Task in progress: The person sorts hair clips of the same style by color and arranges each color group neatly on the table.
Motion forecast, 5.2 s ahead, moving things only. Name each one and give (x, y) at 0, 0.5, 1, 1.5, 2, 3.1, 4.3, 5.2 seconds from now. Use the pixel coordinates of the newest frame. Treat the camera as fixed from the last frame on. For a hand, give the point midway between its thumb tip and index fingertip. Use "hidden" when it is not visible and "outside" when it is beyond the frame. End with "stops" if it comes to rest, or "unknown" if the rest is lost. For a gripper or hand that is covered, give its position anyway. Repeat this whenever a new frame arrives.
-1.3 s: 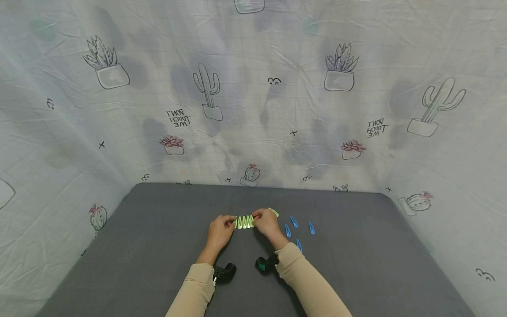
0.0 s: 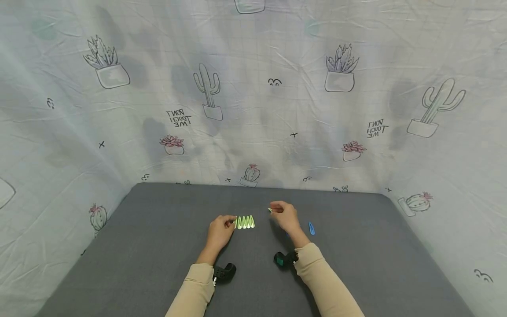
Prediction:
light green snap hair clip: (270, 210) (273, 212) (272, 211) (272, 212) (270, 211) (258, 220) stops
right hand: (269, 210) (273, 210) (271, 212) (270, 213) (266, 211) (256, 220) (254, 221) (274, 221)

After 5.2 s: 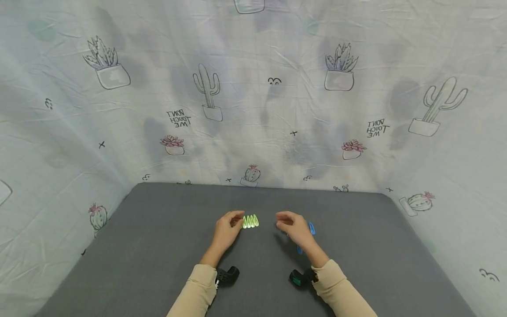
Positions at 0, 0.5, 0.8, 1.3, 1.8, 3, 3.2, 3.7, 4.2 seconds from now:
blue snap hair clip: (288, 231) (288, 231) (288, 231) (288, 229) (287, 228) (277, 233) (269, 233) (250, 234) (234, 237)
left hand: (241, 218) (274, 227) (285, 230) (288, 229) (286, 230) (275, 231) (266, 231) (247, 234) (231, 236)
right hand: (275, 221) (297, 237) (301, 244) (298, 246) stops

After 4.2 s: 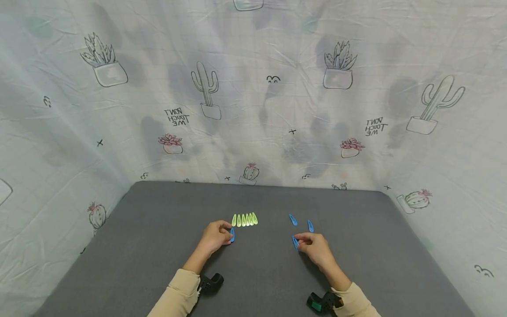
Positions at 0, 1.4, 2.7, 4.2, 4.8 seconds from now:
blue snap hair clip: (295, 241) (293, 239) (246, 236) (236, 234) (237, 235)
right hand: (295, 245) (291, 242) (245, 236) (234, 234) (249, 225)

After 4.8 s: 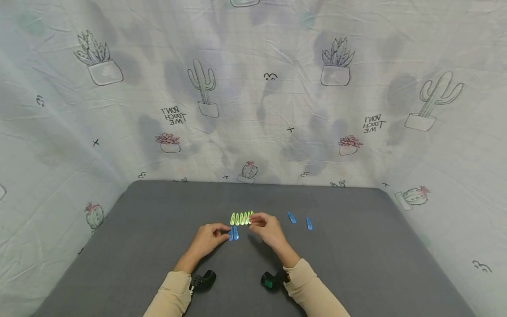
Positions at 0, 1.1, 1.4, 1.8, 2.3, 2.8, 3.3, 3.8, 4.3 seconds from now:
blue snap hair clip: (309, 224) (309, 224) (309, 224) (309, 224) (308, 222) (308, 222) (309, 222) (306, 222) (298, 221)
right hand: (247, 223) (296, 217) (305, 217) (308, 219) (308, 221) (308, 223) (309, 221) (307, 220) (297, 219)

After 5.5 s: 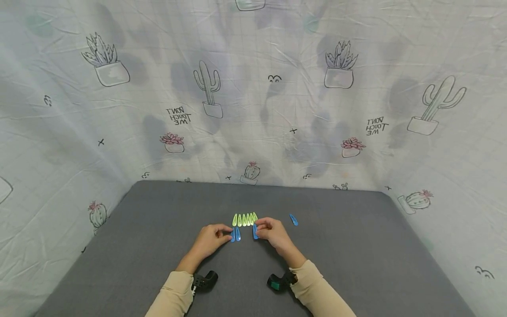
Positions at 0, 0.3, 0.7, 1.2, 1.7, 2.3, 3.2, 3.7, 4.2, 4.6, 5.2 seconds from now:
blue snap hair clip: (255, 232) (248, 232) (244, 233) stops
right hand: (253, 230) (246, 231) (242, 231) (241, 232) (240, 233) (247, 230) (281, 219) (294, 217) (293, 219) stops

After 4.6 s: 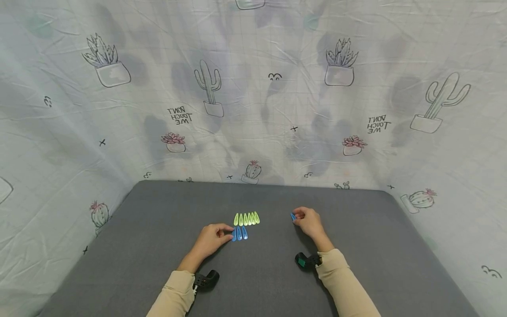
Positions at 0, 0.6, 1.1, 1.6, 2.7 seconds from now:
blue snap hair clip: (294, 217) (294, 219) (288, 222) (273, 228) hidden
right hand: (292, 219) (292, 219) (286, 221) (270, 228) unknown

